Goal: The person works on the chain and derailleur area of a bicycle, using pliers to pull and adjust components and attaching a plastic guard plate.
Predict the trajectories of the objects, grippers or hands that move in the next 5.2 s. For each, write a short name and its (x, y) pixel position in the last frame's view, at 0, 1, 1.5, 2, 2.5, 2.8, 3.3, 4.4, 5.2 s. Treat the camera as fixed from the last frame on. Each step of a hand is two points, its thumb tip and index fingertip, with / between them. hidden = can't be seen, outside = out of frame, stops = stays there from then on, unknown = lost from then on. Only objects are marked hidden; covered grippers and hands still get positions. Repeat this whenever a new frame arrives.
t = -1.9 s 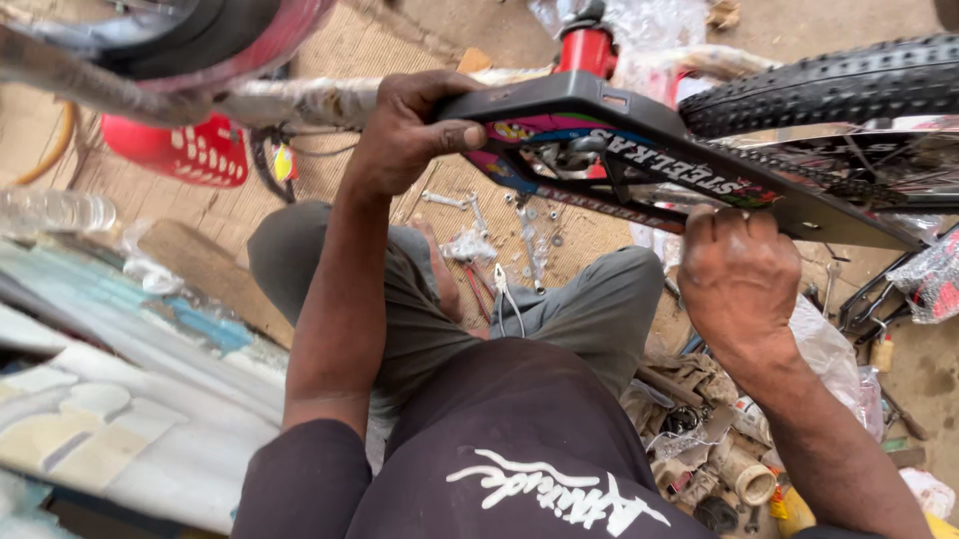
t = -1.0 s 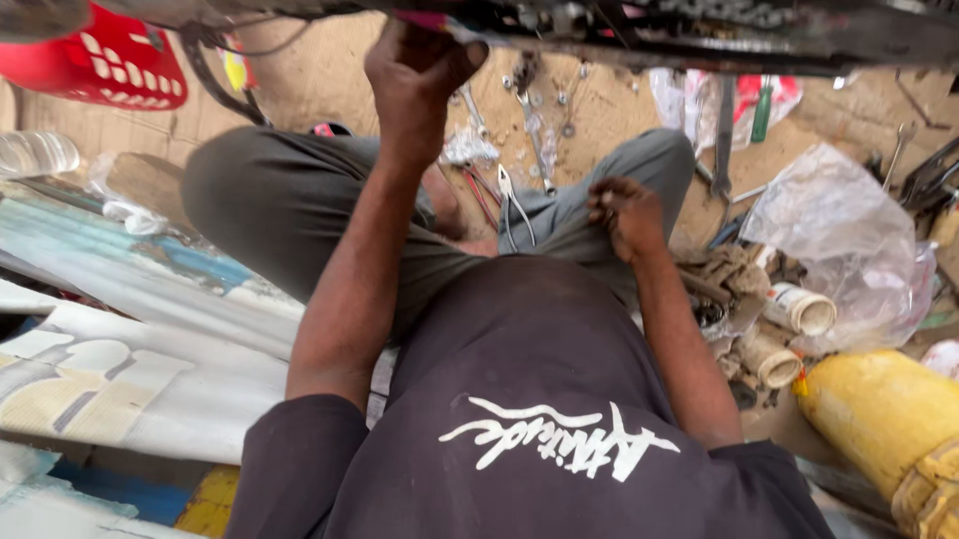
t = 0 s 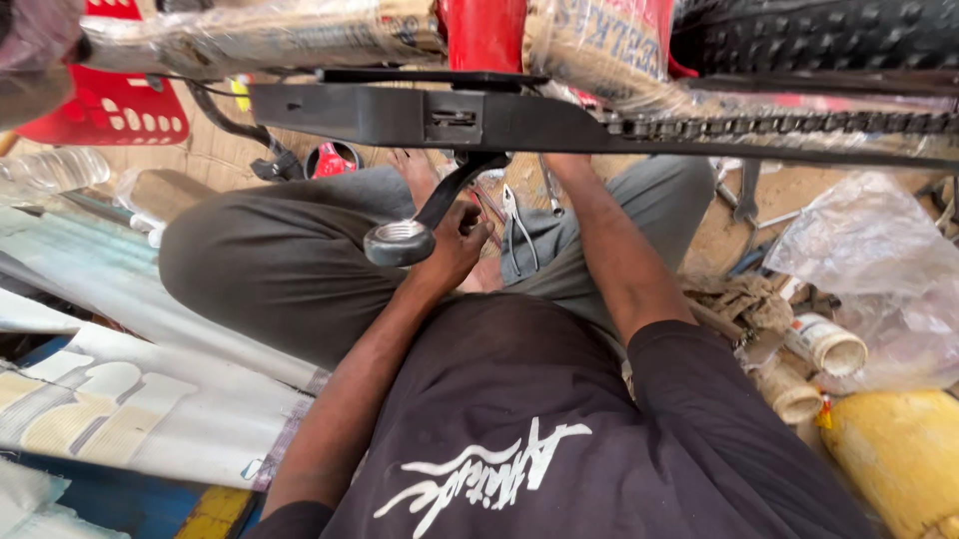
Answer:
black plastic chain guard: (547, 126) (547, 126) (547, 126) (547, 126) (547, 126) (521, 123) (525, 182) outside (519, 484)
small metal bolt: hidden (528, 227) (552, 255) (552, 258) hidden hidden hidden hidden hidden
left hand: (493, 220)/(477, 208) (522, 237)/(525, 230) (539, 253)/(545, 247) (543, 260)/(553, 248) (447, 179)/(460, 165) (237, 112)/(294, 66) (309, 201)/(319, 121) (140, 295)/(256, 322) (305, 382)/(360, 384)
right hand: (540, 113)/(545, 102) (539, 243)/(539, 232) (578, 263)/(572, 247) (560, 254)/(565, 244) (537, 175)/(531, 169) (577, 115)/(562, 113) (576, 111)/(561, 109) (551, 254)/(545, 235) (524, 278)/(512, 268)

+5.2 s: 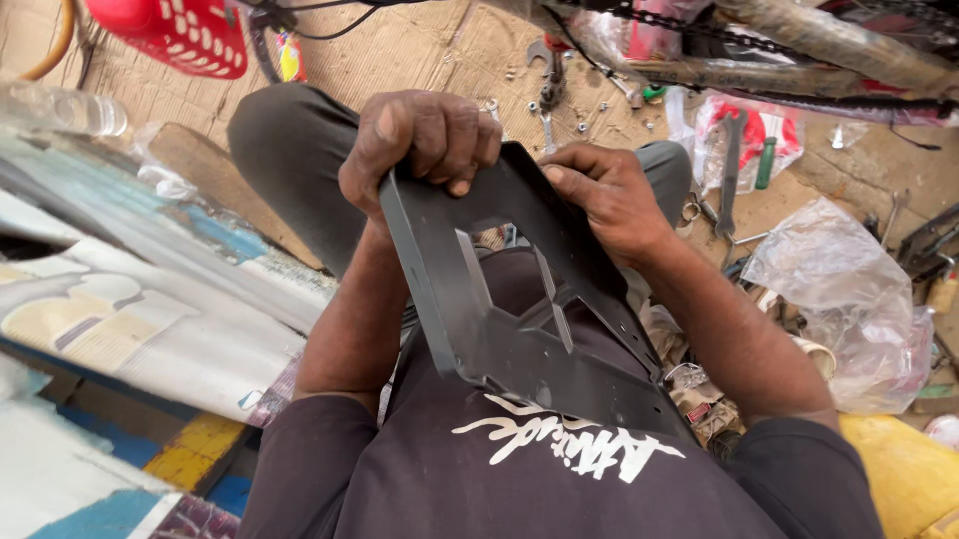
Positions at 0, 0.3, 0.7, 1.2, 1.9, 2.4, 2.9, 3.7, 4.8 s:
black plastic chain guard: (539, 311) (531, 313) (529, 316) (528, 321) (514, 336) (527, 326) (531, 341) (527, 329) (514, 328)
left hand: (385, 114)/(412, 177) (372, 138)/(402, 195) (376, 144)/(407, 200) (381, 154)/(406, 208) (378, 170)/(407, 225) (379, 164)/(406, 214) (358, 170)/(426, 234) (349, 180)/(417, 237) (338, 186)/(412, 241)
right hand: (549, 173)/(536, 174) (556, 190)/(541, 186) (554, 198)/(546, 203) (554, 195)/(548, 209) (556, 215)/(543, 217) (555, 203)/(538, 205) (535, 253)/(533, 230) (552, 222)/(540, 219) (539, 217)/(528, 223)

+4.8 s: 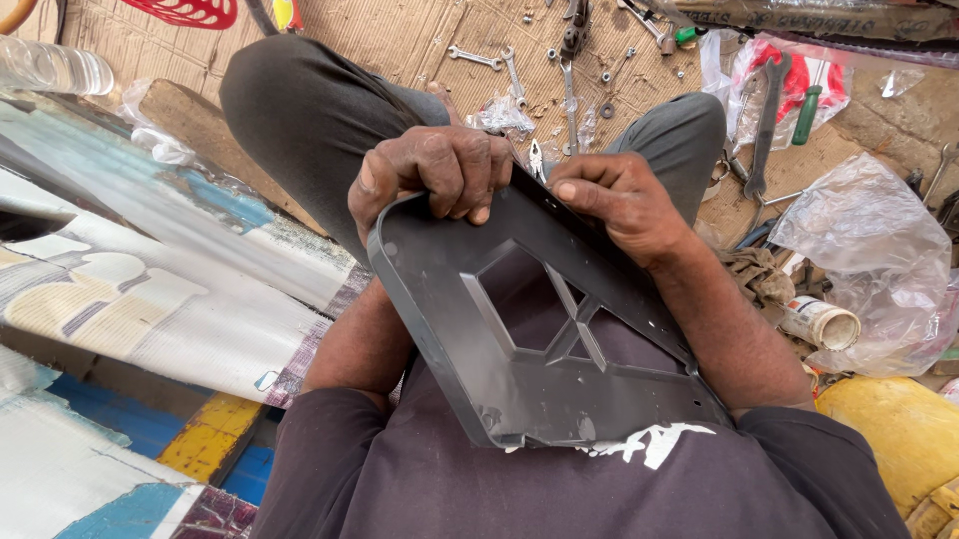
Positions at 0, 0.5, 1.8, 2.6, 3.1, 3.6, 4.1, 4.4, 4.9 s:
black plastic chain guard: (563, 326) (450, 225) (419, 57) (422, 40) stops
small metal bolt: hidden (643, 131) (607, 56) (556, 102) (575, 89) (594, 75) (615, 60) (594, 14) outside
left hand: (353, 162)/(434, 221) (235, 57)/(325, 114) outside (558, 96)/(545, 107) (562, 90)/(548, 99) (587, 87)/(567, 100) outside outside outside
right hand: (561, 187)/(547, 193) (652, 123)/(640, 126) (607, 65)/(606, 62) (572, 111)/(566, 100) (573, 111)/(565, 100) (585, 105)/(588, 88) (614, 86)/(606, 72) (617, 36)/(615, 20) outside

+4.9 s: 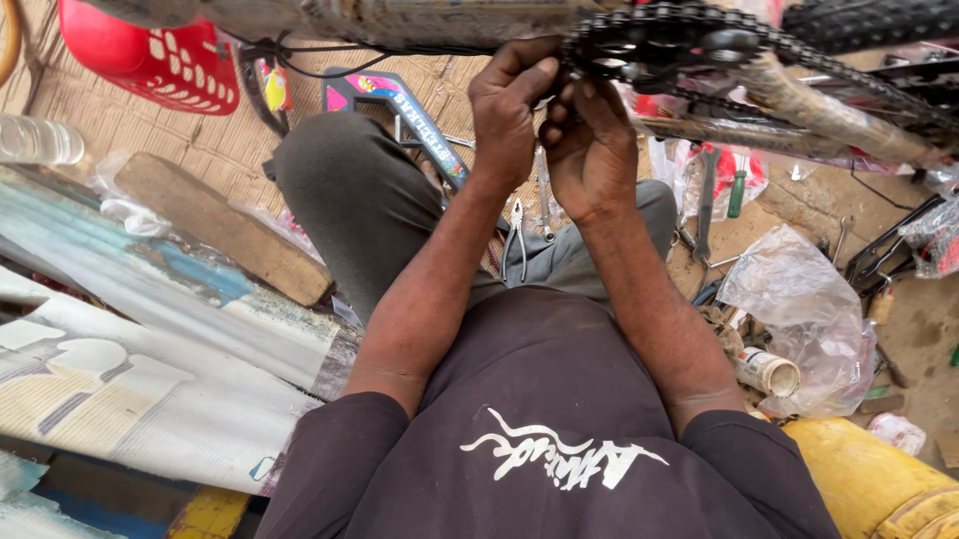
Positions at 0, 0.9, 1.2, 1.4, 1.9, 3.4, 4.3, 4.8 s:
small metal bolt: (572, 73) hidden hidden hidden (589, 60) hidden hidden hidden
left hand: (546, 63)/(557, 48) (553, 67)/(572, 46) (562, 59)/(575, 43) (572, 51)/(580, 43) (562, 58)/(582, 42) (582, 56)/(573, 45) (579, 65)/(571, 43) (583, 70)/(576, 40)
right hand: (588, 89)/(585, 82) (587, 69)/(586, 74) (596, 63)/(587, 69) (596, 70)/(587, 66) (607, 69)/(594, 80) (619, 75)/(588, 52) (607, 84)/(599, 57) (604, 85)/(598, 46)

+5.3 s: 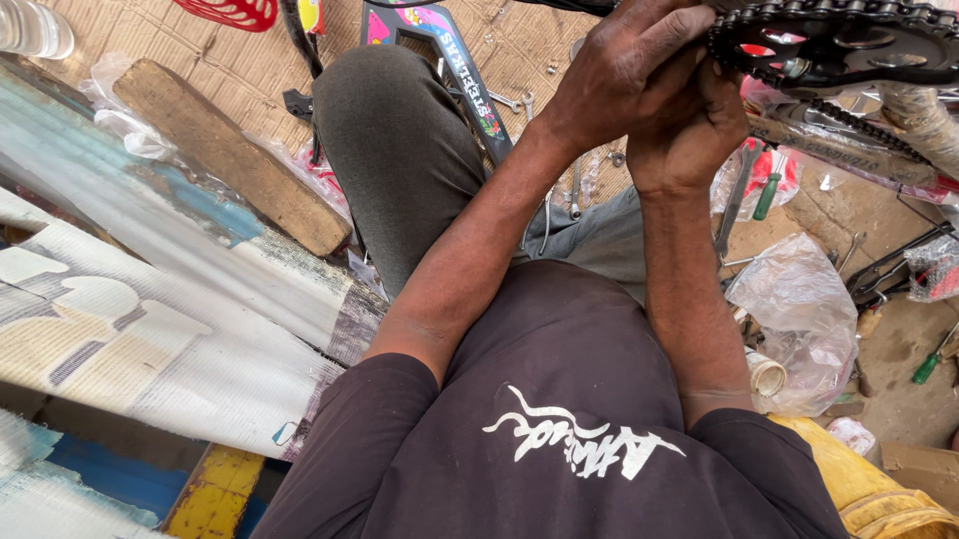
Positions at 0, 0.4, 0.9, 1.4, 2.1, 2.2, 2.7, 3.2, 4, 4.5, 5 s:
left hand: (697, 52)/(702, 18) (694, 50)/(708, 3) (683, 25)/outside (751, 4)/outside outside outside outside outside (656, 8)/(662, 20) (690, 25)/(698, 20) (672, 27)/(678, 32)
right hand: (716, 69)/(710, 38) (716, 64)/(709, 32) (684, 64)/(676, 25) (831, 149)/(860, 147) (767, 11)/outside (767, 4)/outside outside (643, 79)/(650, 54) (697, 42)/(699, 29) (597, 187)/(592, 175) (637, 142)/(635, 130)

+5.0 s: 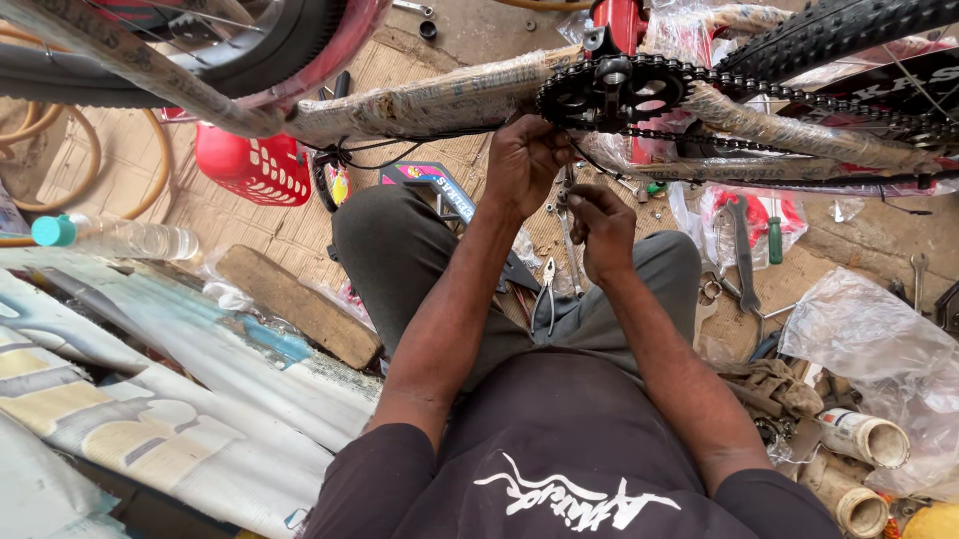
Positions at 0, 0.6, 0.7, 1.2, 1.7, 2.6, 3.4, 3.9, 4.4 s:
right hand: (573, 203)/(570, 195) (567, 264)/(564, 262) (566, 266)/(563, 266) stops

